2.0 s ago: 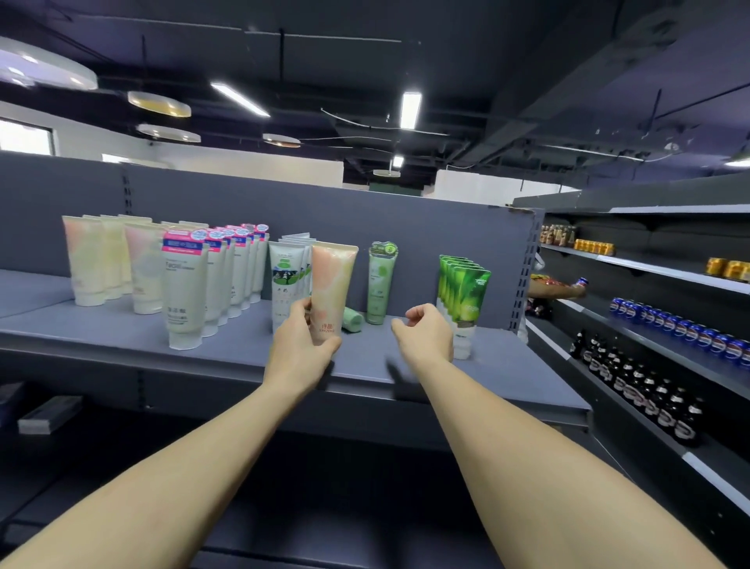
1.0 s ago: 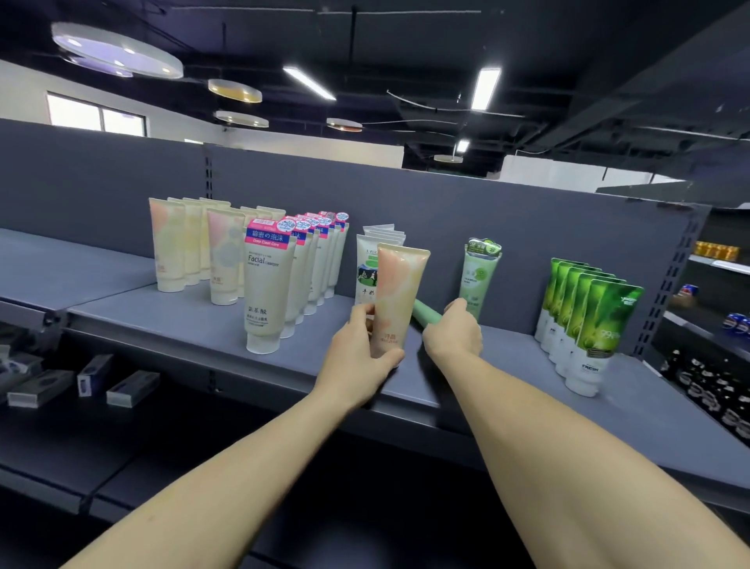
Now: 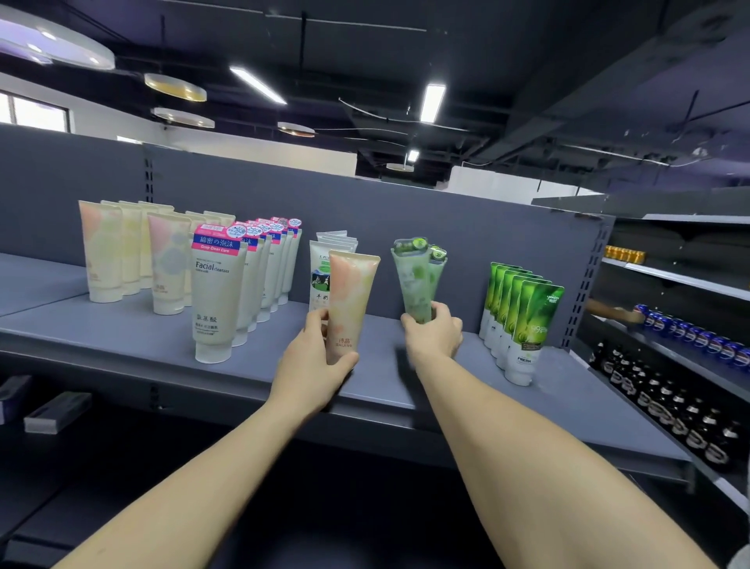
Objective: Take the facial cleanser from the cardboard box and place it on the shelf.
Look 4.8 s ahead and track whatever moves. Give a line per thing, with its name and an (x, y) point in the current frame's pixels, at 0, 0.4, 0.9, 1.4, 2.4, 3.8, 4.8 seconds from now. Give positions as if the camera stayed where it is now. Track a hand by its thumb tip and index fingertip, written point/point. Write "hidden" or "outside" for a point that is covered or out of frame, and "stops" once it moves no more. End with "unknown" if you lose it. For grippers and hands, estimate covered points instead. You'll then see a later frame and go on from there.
peach and yellow cleanser tube: (348, 303) (348, 303) (350, 304) (338, 307) (29, 349) (42, 244) (21, 254)
light green cleanser tube: (415, 282) (424, 288) (426, 291) (421, 298) stops
left hand: (356, 355)/(332, 313) (356, 353)/(331, 312) (356, 351)/(330, 313) (350, 362)/(331, 321) (113, 448)/(86, 370) (67, 297)/(67, 268) (54, 342)/(44, 300)
right hand: (409, 311)/(426, 304) (406, 317)/(419, 318) (406, 323)/(427, 331) (386, 337)/(411, 329) (201, 375)/(227, 360) (117, 260)/(118, 268) (118, 310)/(130, 316)

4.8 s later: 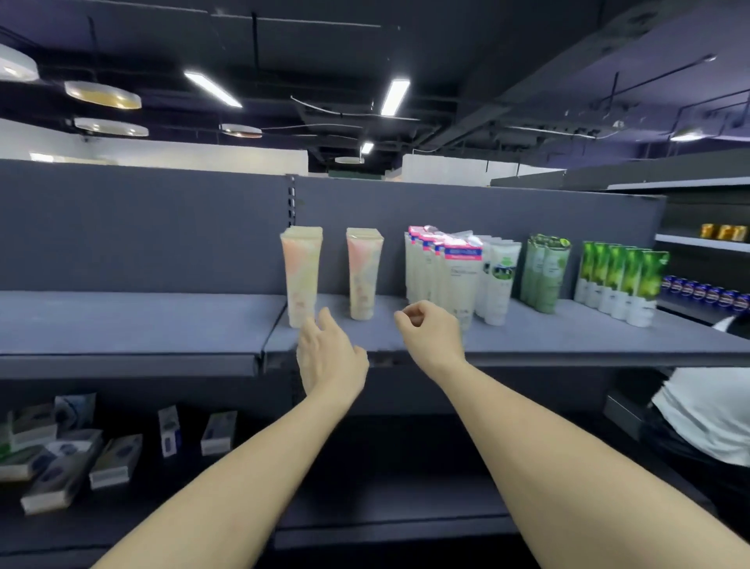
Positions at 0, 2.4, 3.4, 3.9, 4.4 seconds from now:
left hand: (350, 345)/(322, 314) outside outside outside outside
right hand: (403, 311)/(402, 315) outside outside outside outside

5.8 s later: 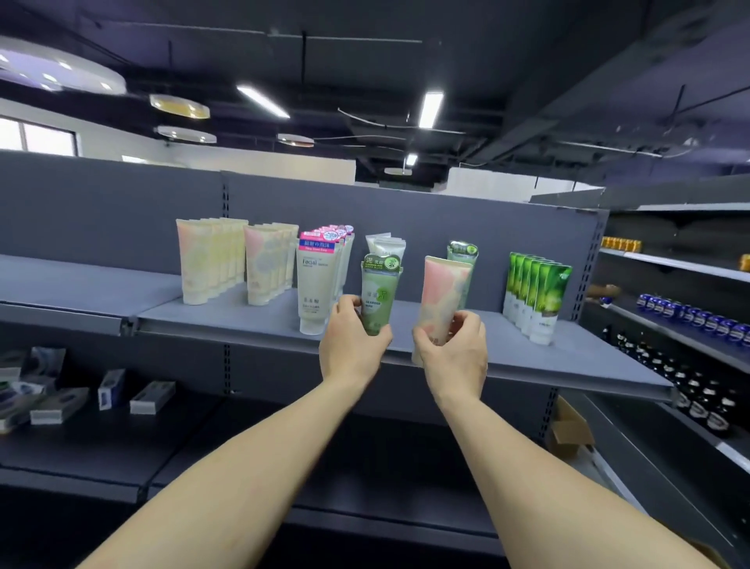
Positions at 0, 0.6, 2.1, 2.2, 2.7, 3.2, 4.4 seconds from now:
pink and blue patterned cleanser tube: (439, 305) (386, 294) (242, 264) (246, 265) (251, 262) (254, 270) (254, 270)
light green cleanser tube: (377, 298) (332, 294) (210, 252) (213, 251) (210, 256) (203, 270) (457, 309)
left hand: (389, 324)/(366, 305) (346, 319)/(321, 299) (207, 273)/(187, 255) (210, 272)/(190, 255) (206, 276)/(189, 260) (200, 294)/(177, 275) (479, 343)/(454, 314)
right hand: (418, 325)/(448, 318) (366, 316)/(396, 308) (225, 283)/(255, 277) (227, 282)/(258, 277) (234, 281)/(267, 276) (240, 303)/(245, 303) (484, 356)/(483, 345)

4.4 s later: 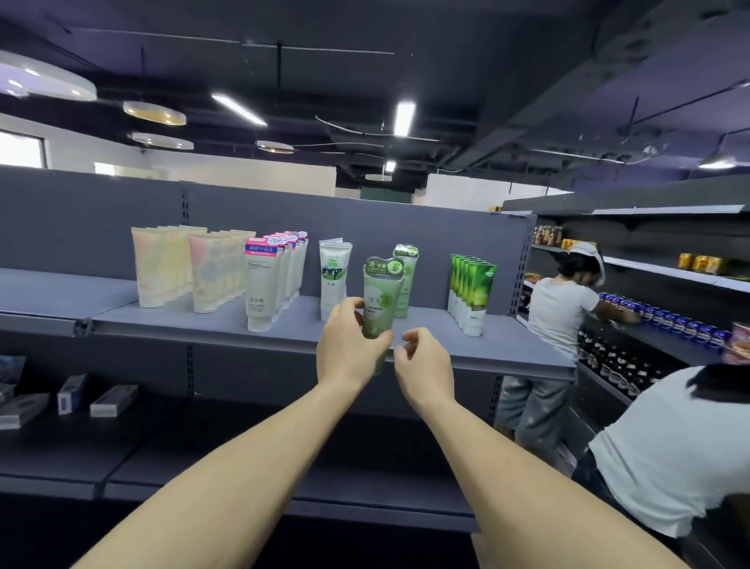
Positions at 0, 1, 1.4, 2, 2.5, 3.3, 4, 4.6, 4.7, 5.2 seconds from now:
light green cleanser tube: (380, 303) (403, 276) (403, 282) stops
light green cleanser tube: hidden hidden hidden hidden outside outside outside outside (346, 564) (366, 373)
left hand: (391, 331)/(372, 307) (409, 293)/(393, 281) (411, 295)/(382, 281) (354, 332)/(353, 330) (290, 456)/(294, 454) outside outside outside (309, 567)/(309, 553) (318, 416)/(322, 402)
right hand: (403, 344)/(405, 335) (423, 310)/(430, 303) (420, 312)/(427, 305) (371, 340)/(384, 346) (330, 451)/(342, 433) outside outside outside outside (349, 391)/(362, 390)

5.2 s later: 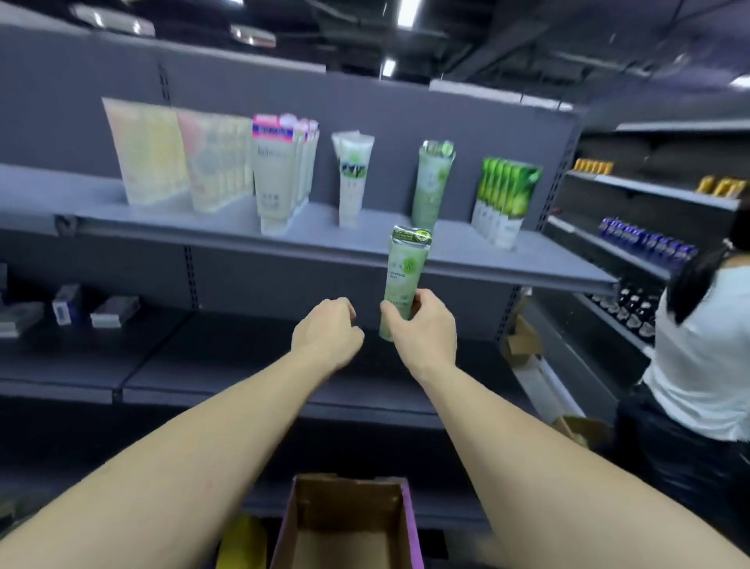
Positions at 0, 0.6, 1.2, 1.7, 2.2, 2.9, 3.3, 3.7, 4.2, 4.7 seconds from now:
light green cleanser tube: (403, 280) (447, 188) (434, 194) stops
white milk cleanser tube: hidden hidden hidden hidden (342, 145) (342, 145) (342, 145) (342, 145) (343, 144) (359, 141)
left hand: (350, 325)/(351, 311) (373, 234)/(374, 227) (375, 221)/(367, 230) (367, 226)/(364, 224) (315, 240)/(315, 234) (328, 178)/(335, 197) (324, 165)/(332, 187) (326, 166)/(333, 185) (322, 150)/(340, 174) (322, 151)/(346, 163)
right hand: (386, 299)/(397, 299) (433, 208)/(444, 210) (424, 213)/(434, 216) (425, 213)/(432, 216) (361, 226)/(368, 227) (403, 184)/(393, 212) (390, 180)/(377, 197) (380, 189)/(378, 183) (386, 205)/(378, 182) (378, 202)/(372, 181)

